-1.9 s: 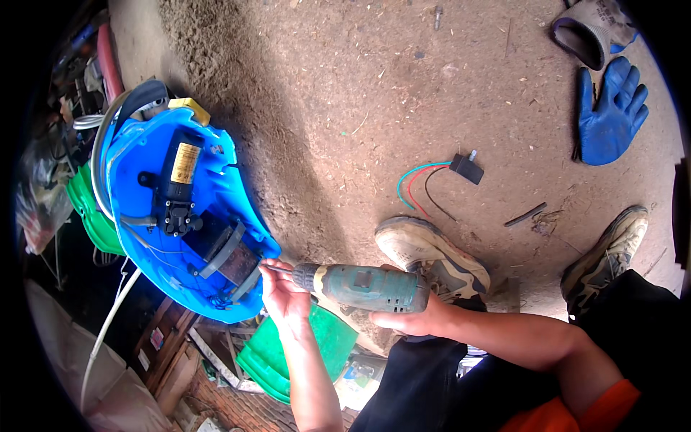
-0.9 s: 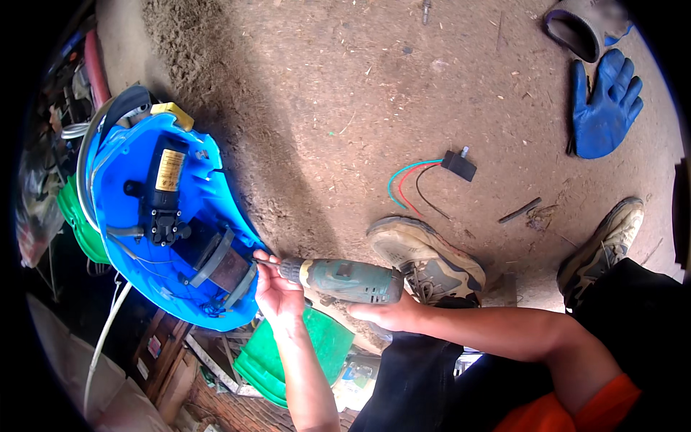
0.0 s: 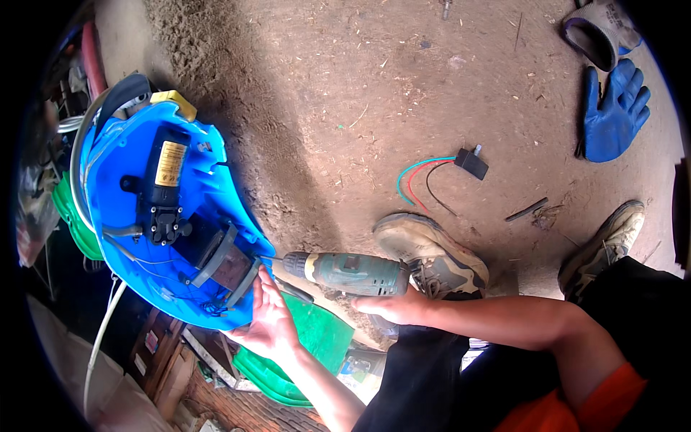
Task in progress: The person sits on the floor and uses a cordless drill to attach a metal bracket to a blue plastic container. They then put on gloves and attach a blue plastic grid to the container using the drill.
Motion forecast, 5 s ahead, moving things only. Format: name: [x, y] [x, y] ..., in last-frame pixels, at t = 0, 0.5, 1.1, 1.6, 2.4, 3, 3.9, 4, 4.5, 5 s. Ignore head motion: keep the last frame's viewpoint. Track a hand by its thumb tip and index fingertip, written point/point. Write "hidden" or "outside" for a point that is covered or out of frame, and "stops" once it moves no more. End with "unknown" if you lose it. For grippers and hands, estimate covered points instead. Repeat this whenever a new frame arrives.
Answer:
teal cordless drill: [352, 274] [351, 274] [352, 272] [342, 293] [341, 297] [341, 292] [350, 279] [353, 276] [356, 275] [358, 267]
left hand: [221, 319]/[252, 274] [214, 314]/[238, 275] [215, 310]/[245, 263] [216, 304]/[227, 264] [216, 303]/[230, 265] [216, 304]/[228, 265] [252, 300]/[206, 323] [250, 287]/[199, 315] [238, 341]/[263, 291] [211, 314]/[231, 267]
right hand: [352, 304]/[345, 287] [351, 304]/[344, 289] [352, 302]/[344, 286] [344, 319]/[340, 300] [343, 322]/[331, 308] [345, 318]/[336, 305] [350, 307]/[345, 293] [350, 306]/[345, 292] [353, 303]/[348, 287] [354, 296]/[349, 282]

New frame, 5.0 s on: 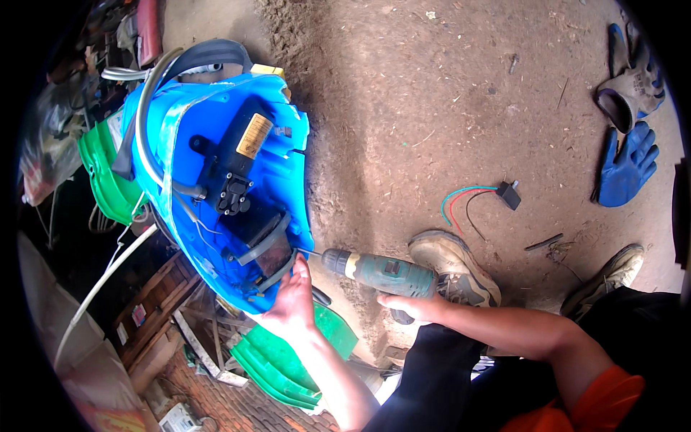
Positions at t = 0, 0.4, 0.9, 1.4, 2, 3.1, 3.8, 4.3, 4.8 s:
teal cordless drill: [387, 274] [387, 272] [382, 281] [378, 283] [395, 279] [348, 340] [345, 347] [360, 339] [349, 337]
left hand: [235, 296]/[262, 254] [235, 296]/[259, 258] [240, 296]/[276, 260] [239, 295]/[276, 259] [241, 294]/[278, 259] [240, 292]/[280, 267] [258, 306]/[236, 289] [271, 266]/[182, 253] [263, 251]/[185, 249]
right hand: [379, 301]/[375, 288] [381, 297]/[377, 283] [376, 307]/[373, 293] [372, 308]/[370, 294] [389, 307]/[386, 291] [366, 346]/[350, 315] [365, 327]/[353, 314] [376, 338]/[362, 305] [365, 345]/[349, 308]

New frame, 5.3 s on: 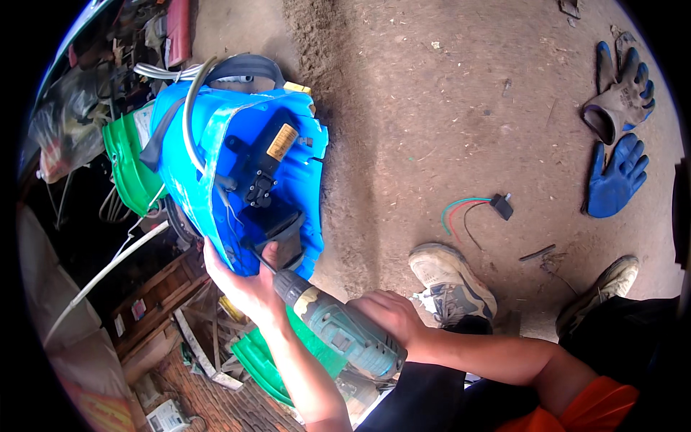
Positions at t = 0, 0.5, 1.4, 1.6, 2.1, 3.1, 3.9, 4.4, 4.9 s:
teal cordless drill: [345, 329] [405, 277] [386, 270] [388, 269] [391, 267] [417, 153] stops
small black switch with colored wires: [502, 206] [502, 206] [502, 206] [502, 206] [502, 206] [502, 206] [555, 214] [311, 382] [315, 345]
left hand: [273, 244]/[206, 239] [272, 245]/[207, 238] [261, 249]/[201, 247] [260, 249]/[201, 247] [261, 250]/[201, 248] [371, 267]/[354, 241] [313, 271]/[309, 265] [312, 289]/[301, 279] [328, 353]/[315, 344]
right hand: [357, 339]/[348, 307] [384, 307]/[385, 293] [373, 301]/[371, 287] [375, 300]/[373, 288] [371, 301]/[366, 286] [450, 177]/[450, 144] [546, 227]/[561, 212] [315, 390]/[308, 347] [317, 371]/[306, 337]

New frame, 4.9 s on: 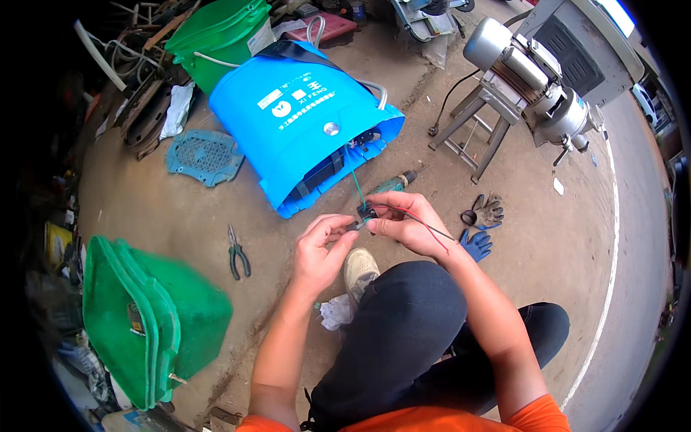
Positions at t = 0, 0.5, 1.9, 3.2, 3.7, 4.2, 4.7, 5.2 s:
small black switch with colored wires: [366, 214] [387, 233] hidden hidden hidden hidden hidden hidden
blue and gray work glove: [485, 213] [485, 213] [485, 213] [497, 177] [495, 201] [468, 207] [454, 145] [444, 105]
blue and gray work glove: [475, 246] [475, 246] [475, 246] [529, 202] [526, 215] [494, 232] [540, 203] [473, 240]
left hand: [356, 235]/[353, 221] [380, 247]/[378, 240] [452, 196]/[477, 153] [535, 155]/[532, 165] [538, 161]/[536, 159] [501, 214]/[494, 191] [468, 140]/[466, 162] [454, 81]/[470, 83]
right hand: [372, 226]/[368, 203] [387, 244]/[386, 226] [525, 170]/[457, 130] [536, 173]/[529, 169] [554, 172]/[543, 172] [502, 196]/[504, 196] [506, 165]/[513, 159] [459, 169]/[465, 160]

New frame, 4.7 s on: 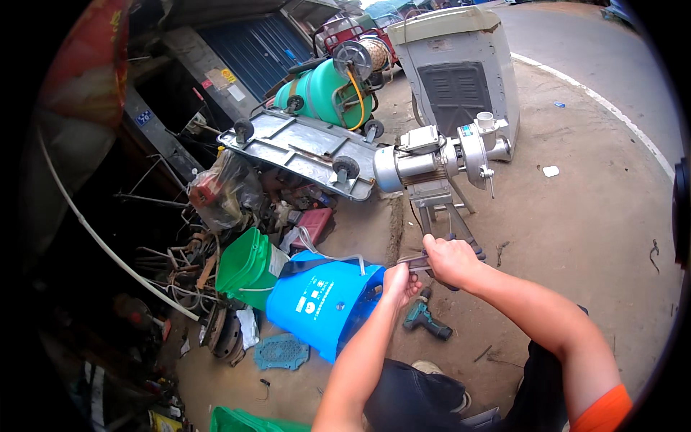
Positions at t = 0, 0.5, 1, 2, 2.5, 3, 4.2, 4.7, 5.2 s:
blue and gray work glove: [413, 265] [386, 250] [371, 254] [301, 378] [302, 374] [332, 337] [425, 327] [420, 328] [303, 378]
blue and gray work glove: [466, 259] [437, 319] [423, 334] [473, 280] [474, 284] [457, 282] [439, 279] [442, 268] [494, 272]
left hand: [412, 259]/[422, 271] [370, 242]/[380, 233] [359, 230]/[386, 221] [297, 364]/[297, 371] [301, 362]/[295, 372] [326, 319]/[334, 324] [442, 310]/[440, 312] [436, 317]/[434, 316] [294, 365]/[296, 373]
right hand: [434, 257]/[435, 248] [406, 287]/[411, 276] [399, 310]/[401, 299] [450, 275]/[464, 267] [462, 264]/[475, 259] [432, 265]/[442, 267] [435, 276]/[431, 272] [427, 247]/[428, 244] [466, 257]/[461, 262]

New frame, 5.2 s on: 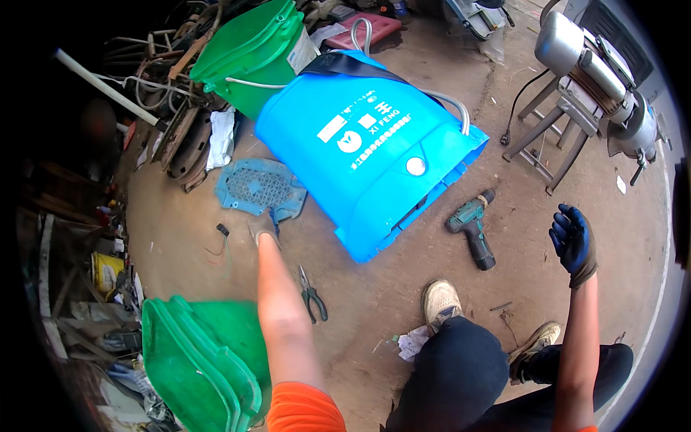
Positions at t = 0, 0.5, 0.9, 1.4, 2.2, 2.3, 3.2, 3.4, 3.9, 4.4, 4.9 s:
blue plastic grid: [260, 189] [232, 183] [274, 185] [495, 194] [428, 210] [428, 206] [419, 204] [422, 203] [438, 194] stops
blue and gray work glove: [265, 227] [238, 232] [304, 275] [396, 309] [351, 309] [352, 306] [336, 306] [339, 303] [363, 254] [373, 234] [370, 231]
blue and gray work glove: [574, 243] [553, 258] [513, 241] [577, 220] [501, 183] [499, 179] [488, 173] [490, 174] [485, 176] [480, 177] [474, 177]
left hand: [258, 207]/[258, 217] [230, 207]/[228, 210] [279, 229]/[283, 226] [395, 269]/[395, 258] [360, 276]/[348, 268] [359, 274]/[348, 269] [344, 273]/[338, 274] [352, 270]/[346, 273] [383, 244]/[364, 193] [392, 219]/[377, 169] [396, 218]/[376, 165]
right hand: [573, 208]/[559, 205] [552, 224]/[537, 224] [480, 241]/[473, 200] [553, 211]/[547, 207] [478, 175]/[476, 166] [475, 168]/[475, 163] [473, 159]/[475, 154] [476, 160]/[477, 155] [473, 160]/[475, 156] [470, 160]/[471, 156] [465, 159]/[471, 149]

